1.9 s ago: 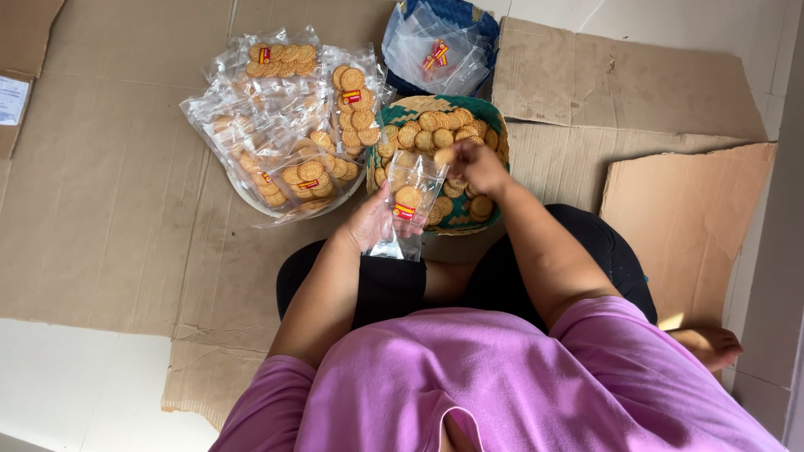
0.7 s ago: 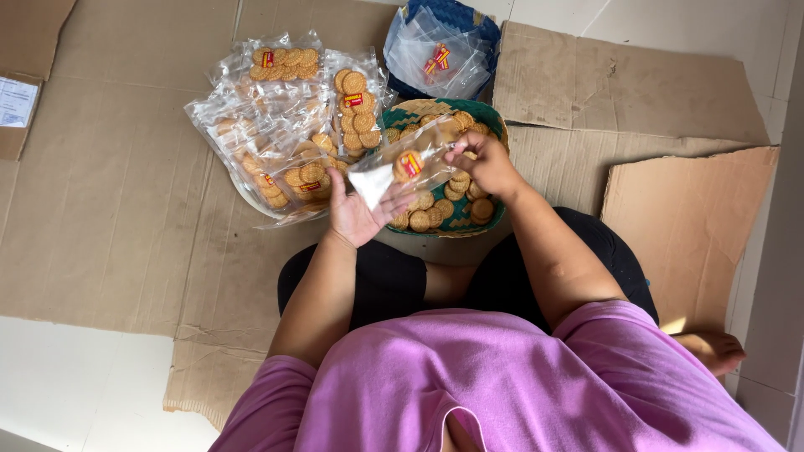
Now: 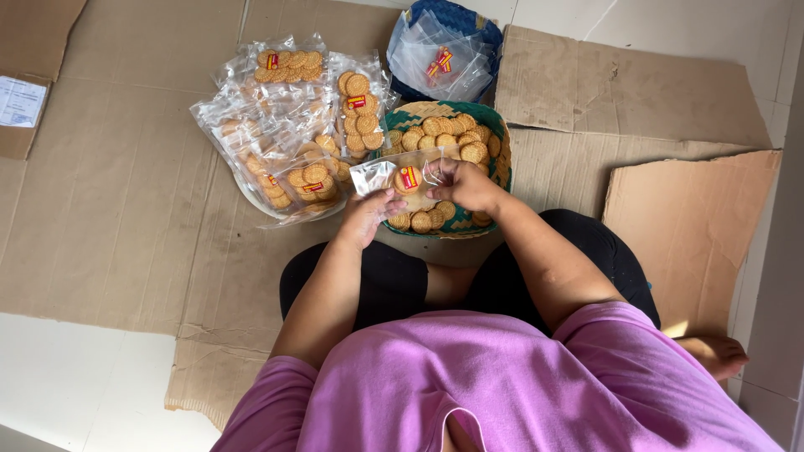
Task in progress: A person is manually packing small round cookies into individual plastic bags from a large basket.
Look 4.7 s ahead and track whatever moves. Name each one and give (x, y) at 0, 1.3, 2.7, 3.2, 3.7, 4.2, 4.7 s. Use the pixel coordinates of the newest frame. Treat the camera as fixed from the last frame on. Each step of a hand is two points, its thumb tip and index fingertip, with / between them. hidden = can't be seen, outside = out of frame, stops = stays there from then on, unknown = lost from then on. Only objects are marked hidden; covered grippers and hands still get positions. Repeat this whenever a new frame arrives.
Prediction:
clear plastic cookie bag with red and yellow label: (404, 177) (405, 180) (404, 194) (403, 187) stops
left hand: (392, 192)/(391, 191) (394, 192)/(388, 192) (397, 198)/(390, 187) (398, 201)/(389, 168) (393, 199)/(388, 175) stops

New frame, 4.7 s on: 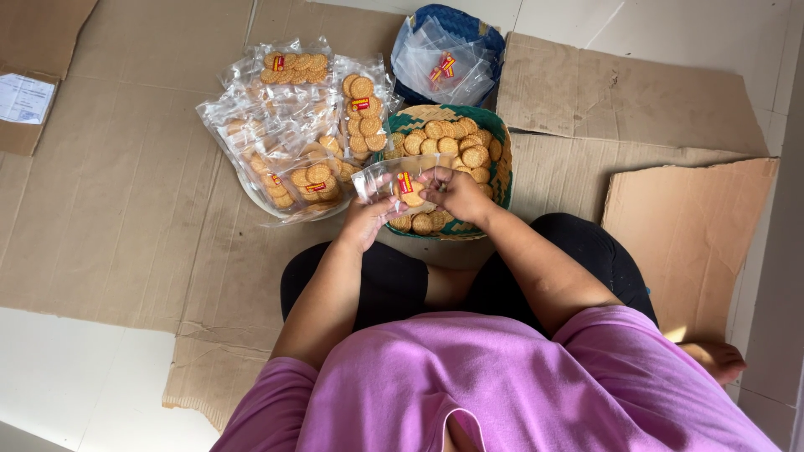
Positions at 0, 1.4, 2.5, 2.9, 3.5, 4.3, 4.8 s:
small round cookie: (412, 193) (412, 188) (402, 197) (401, 201) (392, 216) (400, 194) (399, 206)
left hand: (398, 195)/(389, 181) (391, 191)/(395, 181) (396, 192)/(397, 187) (394, 189)/(401, 188) (389, 190)/(399, 186) (377, 184)/(390, 195) (393, 194)/(393, 190)
right hand: (422, 196)/(422, 183) (420, 199)/(423, 190) (419, 199)/(420, 191) (411, 206)/(411, 192) (415, 214)/(412, 205) (419, 198)/(417, 192) (417, 210)/(425, 211)

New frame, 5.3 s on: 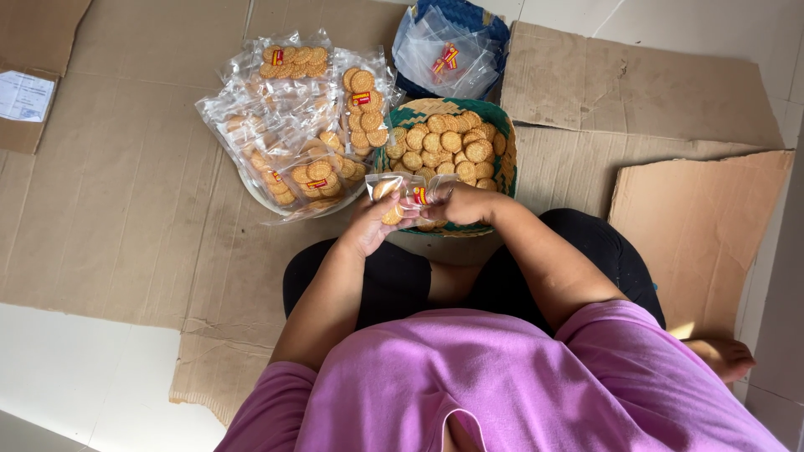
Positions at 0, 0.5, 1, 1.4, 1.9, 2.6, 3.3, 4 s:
clear plastic cookie bag with red and yellow label: (412, 198) (400, 180) (391, 153) (399, 163) (398, 164) (403, 169) (404, 172) (402, 179)
small round cookie: (391, 213) (385, 202) (376, 194) (377, 200) (374, 201) (377, 203) stops
small round cookie: hidden hidden hidden hidden hidden (451, 143) (459, 142) (400, 185)
left hand: (398, 191)/(402, 188) (387, 188)/(387, 175) (367, 176)/(373, 166) (370, 181)/(380, 170) (368, 185)/(372, 165) (374, 184)/(381, 169) (375, 184)/(386, 176) (383, 188)/(388, 180)
right hand: (427, 218)/(438, 220) (439, 177)/(435, 172) (425, 197)/(420, 182) (427, 211)/(418, 202) (437, 202)/(433, 199) (460, 139)/(470, 127) (463, 137)/(474, 131) (428, 195)/(418, 181)

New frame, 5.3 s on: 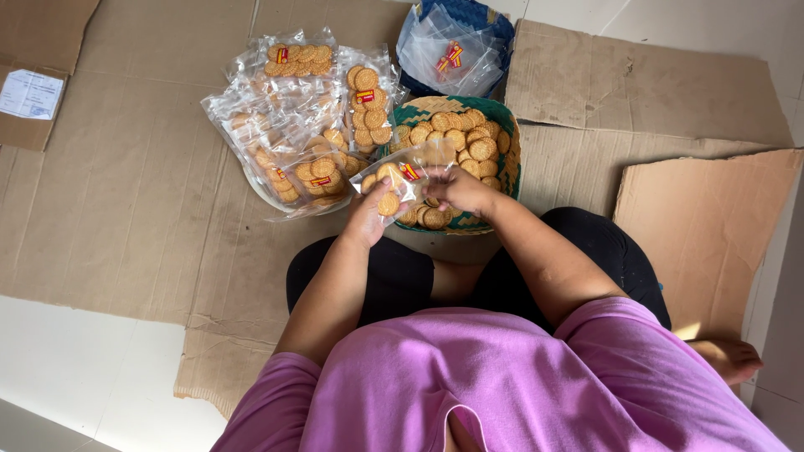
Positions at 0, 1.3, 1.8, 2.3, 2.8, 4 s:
small round cookie: hidden hidden (469, 125) (420, 171) (421, 173) (403, 198)
left hand: (389, 178)/(387, 180) (374, 170)/(381, 176) (381, 172)/(385, 176) (386, 176)/(386, 180) (388, 178)/(390, 180) (400, 192)/(391, 183)
right hand: (427, 192)/(416, 175) (429, 211)/(431, 205) (480, 126)/(487, 120) (442, 165)/(440, 158) (434, 180)/(427, 161) (447, 204)/(421, 183)

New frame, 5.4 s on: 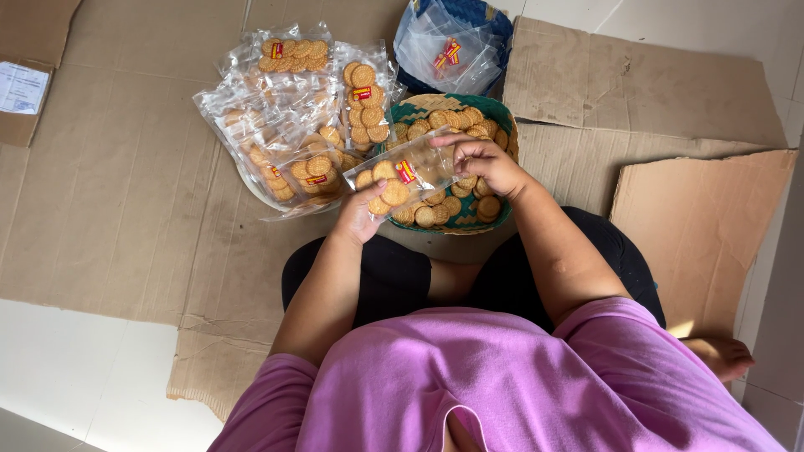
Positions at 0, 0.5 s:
right hand: (455, 169)/(458, 172) (424, 194)/(422, 187)

